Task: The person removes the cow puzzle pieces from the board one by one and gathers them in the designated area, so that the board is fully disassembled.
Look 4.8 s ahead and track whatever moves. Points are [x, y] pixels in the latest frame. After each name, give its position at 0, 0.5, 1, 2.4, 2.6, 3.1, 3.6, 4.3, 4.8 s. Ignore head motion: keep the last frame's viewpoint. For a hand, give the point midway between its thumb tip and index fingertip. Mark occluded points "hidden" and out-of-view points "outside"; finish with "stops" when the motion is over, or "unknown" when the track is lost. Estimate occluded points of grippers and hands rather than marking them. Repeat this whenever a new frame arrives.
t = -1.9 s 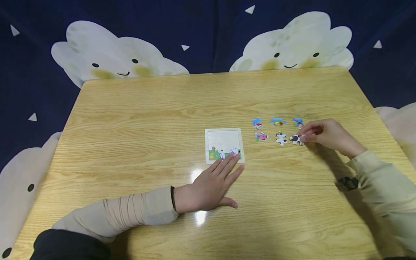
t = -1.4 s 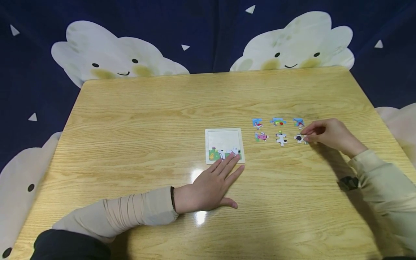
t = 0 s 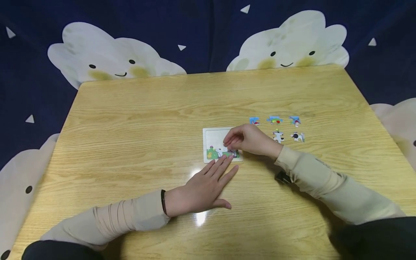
green and yellow corner puzzle piece: [212, 153] [212, 153] [212, 153] [257, 146] [262, 149] [262, 153] [262, 153] hidden hidden
right hand: [229, 146] [215, 146] [214, 146] [257, 140] [262, 142] [264, 146] [264, 147] [236, 144] [222, 149]

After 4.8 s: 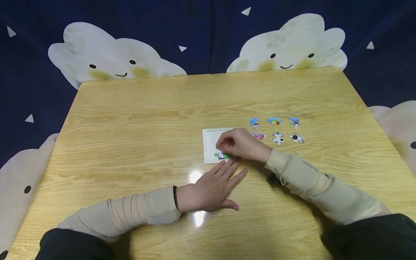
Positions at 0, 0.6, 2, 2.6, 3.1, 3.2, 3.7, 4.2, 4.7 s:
cow front legs and grass puzzle piece: [222, 155] [223, 155] [267, 150] [281, 153] stops
right hand: [222, 149] [223, 150] [267, 148] [282, 150] [282, 150] [281, 149] [257, 145] [235, 145] [235, 146]

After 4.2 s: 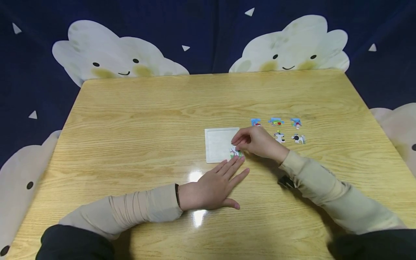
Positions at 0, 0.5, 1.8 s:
cow hind legs corner puzzle piece: [235, 152] [236, 151] [280, 146]
right hand: [237, 145] [237, 145] [278, 143]

